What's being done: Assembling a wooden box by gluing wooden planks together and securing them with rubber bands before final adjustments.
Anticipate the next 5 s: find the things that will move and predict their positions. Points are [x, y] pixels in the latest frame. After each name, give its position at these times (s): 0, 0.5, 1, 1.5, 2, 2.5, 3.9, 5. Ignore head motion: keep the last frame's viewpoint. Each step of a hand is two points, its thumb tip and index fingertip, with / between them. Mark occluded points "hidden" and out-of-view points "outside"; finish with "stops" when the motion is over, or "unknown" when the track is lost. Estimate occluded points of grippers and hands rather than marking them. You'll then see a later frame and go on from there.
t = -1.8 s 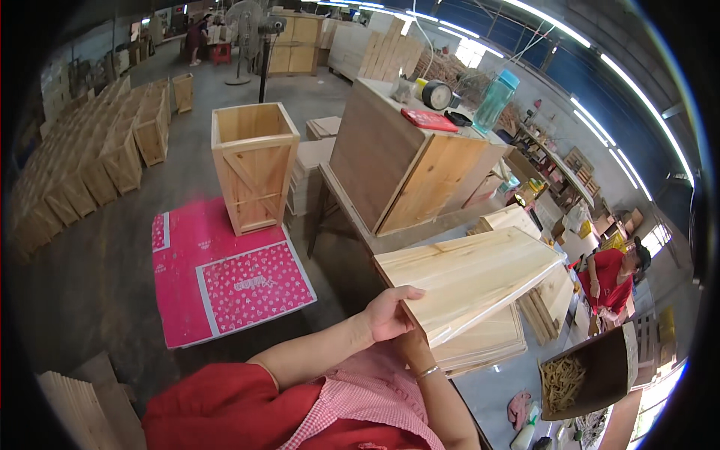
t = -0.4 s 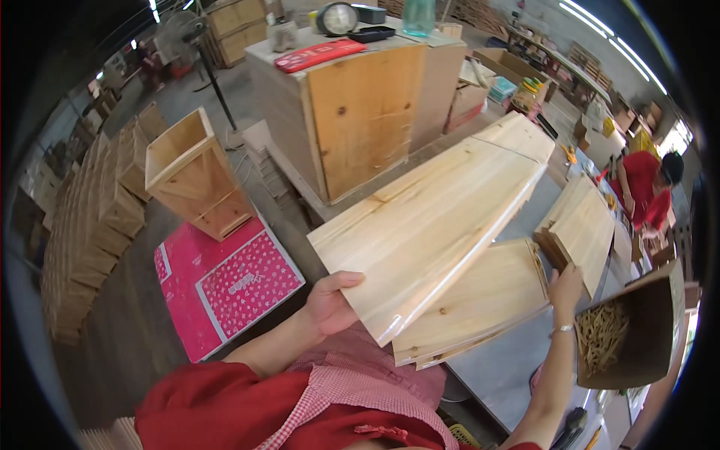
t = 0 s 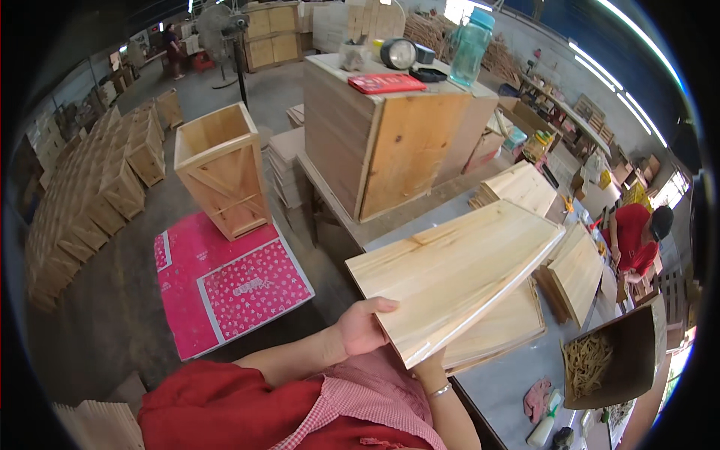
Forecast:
pale tapered wooden panel: [456, 276] [440, 266] [431, 260] [464, 279] [450, 287] [453, 274] [480, 298] [493, 293]
knotty tapered wooden panel: [495, 353] [495, 353] [495, 353] [502, 338] [496, 353] hidden [481, 352] [481, 352]
framed wooden panel with dark corner knot: [497, 326] [488, 323] [351, 242] [429, 255] stops
left hand: [393, 305]/[413, 294] [374, 310]/[397, 294] [362, 307]/[384, 288] [408, 314]/[422, 300] [400, 337]/[404, 311] [409, 335]/[411, 312] [422, 354]/[425, 332] [431, 357]/[447, 337]
right hand: [393, 337]/[409, 311] [414, 349]/[419, 326] [367, 305]/[377, 276] [441, 376]/[467, 351] [443, 399]/[458, 375] unknown

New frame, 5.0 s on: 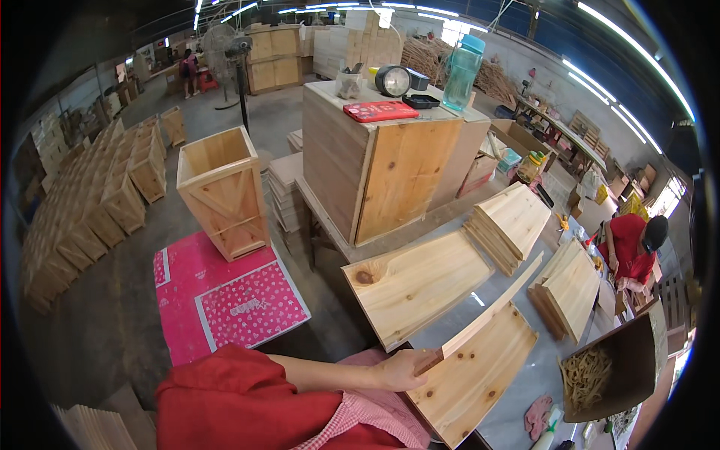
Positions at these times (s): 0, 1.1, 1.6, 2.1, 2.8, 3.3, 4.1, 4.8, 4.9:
pale tapered wooden panel: [486, 313] [465, 316] [465, 314] [461, 322] [465, 324] [462, 322] [471, 320] stops
small square plywood board: hidden [551, 316] [540, 306] [541, 301] [541, 303] [541, 301] [546, 305] stops
plain tapered wooden panel: [570, 287] [570, 287] [570, 287] [570, 287] [570, 287] [570, 287] [570, 287] [599, 275] [610, 274]
left hand: [425, 377]/[441, 357] [411, 373]/[416, 363] [405, 373]/[408, 366] [401, 382]/[404, 368] [405, 382]/[405, 370] [399, 383]/[400, 368] [413, 377]/[417, 359] [393, 340]/[399, 295] [422, 315]/[425, 276]
right hand: [521, 413]/[527, 406] [565, 328]/[570, 326] [553, 315]/[556, 311] [546, 300]/[555, 296] [544, 301]/[553, 299] [542, 298]/[552, 295] [569, 322]/[568, 329] [615, 288]/[615, 288] [622, 296]/[624, 298]

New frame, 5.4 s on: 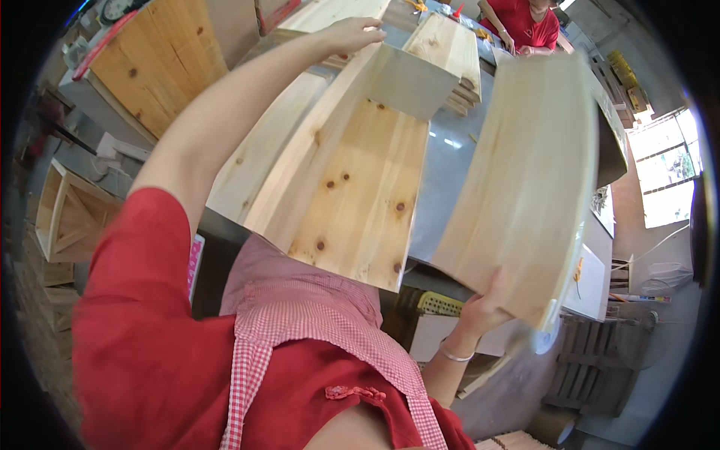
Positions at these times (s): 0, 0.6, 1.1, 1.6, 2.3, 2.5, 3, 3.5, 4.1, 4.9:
pale tapered wooden panel: [315, 141] [314, 148] [324, 151] [301, 149] [301, 149] [301, 149] [301, 149] [301, 149] [273, 239] [279, 249]
knotty tapered wooden panel: [362, 191] [362, 191] [362, 191] [362, 191] [362, 191] [362, 191] [362, 191] [362, 191] [362, 191] [348, 253]
framed wooden panel with dark corner knot: [264, 141] [264, 141] [264, 141] [264, 141] [211, 146] [166, 123] [446, 75] [417, 136] [372, 150] [401, 182]
plain tapered wooden panel: [526, 191] [460, 200] [448, 194] [446, 195] [331, 344] [331, 344] [331, 344] [331, 344] [331, 344] [425, 322]
left hand: [386, 37]/[378, 28] [385, 49]/[376, 48] [379, 51]/[376, 51] [383, 33]/[378, 38] [209, 183]/[218, 167] [195, 193]/[194, 161] [405, 230]/[422, 186] [283, 233]/[263, 163] [286, 230]/[287, 177] [270, 223]/[277, 179]
right hand: [503, 269]/[529, 266] [448, 279]/[466, 268] [431, 277]/[450, 261] [427, 289]/[449, 269] [556, 230]/[555, 201] [503, 271]/[535, 244] [475, 257]/[464, 194] [448, 249]/[433, 213] [421, 243]/[406, 208] [449, 290]/[489, 252]

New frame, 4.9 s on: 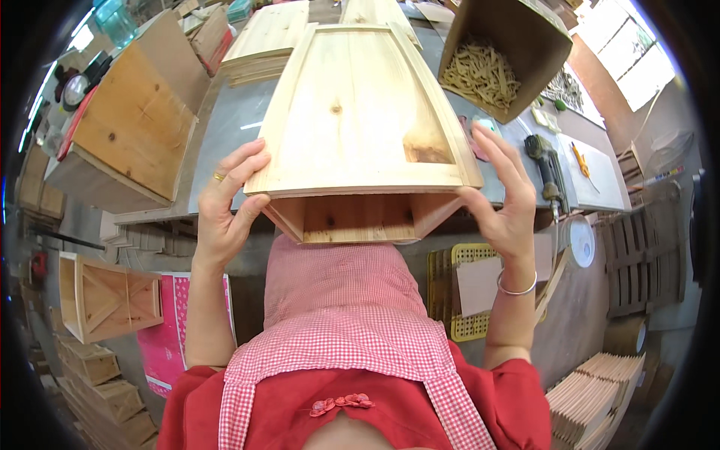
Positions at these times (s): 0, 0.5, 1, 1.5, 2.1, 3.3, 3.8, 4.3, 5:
framed wooden panel with dark corner knot: [360, 107] [353, 105] [352, 121] [349, 126] [345, 127] [364, 108] stops
plain tapered wooden panel: [436, 211] [437, 206] hidden hidden [367, 238] [440, 212] stops
tan rubber band: hidden hidden hidden [436, 88] [464, 80] [359, 161] [359, 167] [346, 159] [358, 153]
left hand: [269, 194]/[262, 155] [260, 195]/[259, 156] [301, 78]/[303, 69] [297, 78]/[300, 67] [292, 76]/[295, 66] [240, 237]/[231, 239] [268, 256]/[276, 241] [273, 245]/[279, 228] [248, 240]/[256, 220]
right hand: [453, 190]/[468, 137] [481, 176]/[472, 145] [435, 84]/[426, 72] [444, 92]/[445, 88] [473, 47]/[472, 51] [498, 207]/[500, 213] [446, 236]/[446, 232] [439, 234]/[443, 230] [441, 177]/[453, 177]

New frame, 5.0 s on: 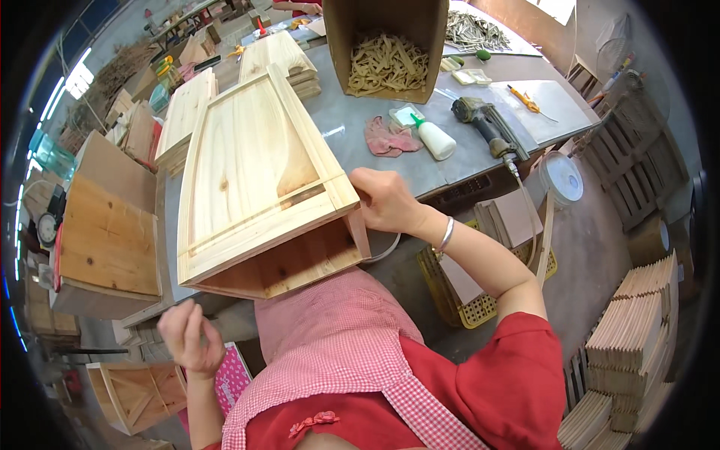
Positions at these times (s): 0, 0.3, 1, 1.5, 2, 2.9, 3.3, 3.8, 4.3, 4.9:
tan rubber band: [270, 208] [217, 243] [257, 195] [200, 219] [200, 152] [246, 138] stops
tan rubber band: hidden hidden hidden hidden hidden [357, 96] [351, 116] [312, 161] [204, 323] [267, 294]
left hand: [208, 316]/[203, 300] [313, 225]/[339, 179] [337, 238]/[356, 194] [223, 299]/[194, 267] [204, 296]/[189, 269] [194, 296]/[176, 270] [192, 295]/[177, 267] [179, 278]/[128, 230] [181, 371]/[181, 367] [230, 313]/[226, 307]
right hand: [354, 195]/[365, 190] [358, 197]/[357, 193] [327, 129]/[335, 127] [222, 203]/[222, 189] [215, 141]/[223, 131] [366, 104]/[364, 101] [343, 141]/[343, 139] [246, 87]/[248, 79] [254, 312]/[258, 286] [400, 223]/[409, 226]

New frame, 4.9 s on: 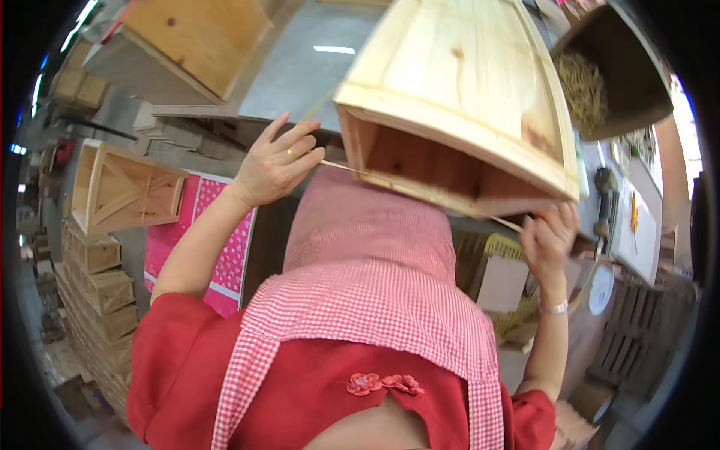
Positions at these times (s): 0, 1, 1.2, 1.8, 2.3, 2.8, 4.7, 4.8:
pale tapered wooden panel: [354, 141] hidden hidden hidden outside hidden hidden hidden
knotty tapered wooden panel: [422, 169] [411, 188] [393, 186] hidden hidden hidden hidden hidden
framed wooden panel with dark corner knot: [467, 73] [443, 74] [437, 72] [463, 71] [487, 2] [467, 1] outside outside
plain tapered wooden panel: [518, 197] [481, 199] [469, 199] hidden hidden hidden hidden hidden
left hand: [310, 166]/[314, 158] outside outside outside outside outside unknown
right hand: [534, 221]/[538, 230] [532, 32]/[528, 56] [506, 14]/[513, 39] [552, 18]/[549, 48] [588, 48]/[588, 39] [548, 41]/[564, 34] unknown

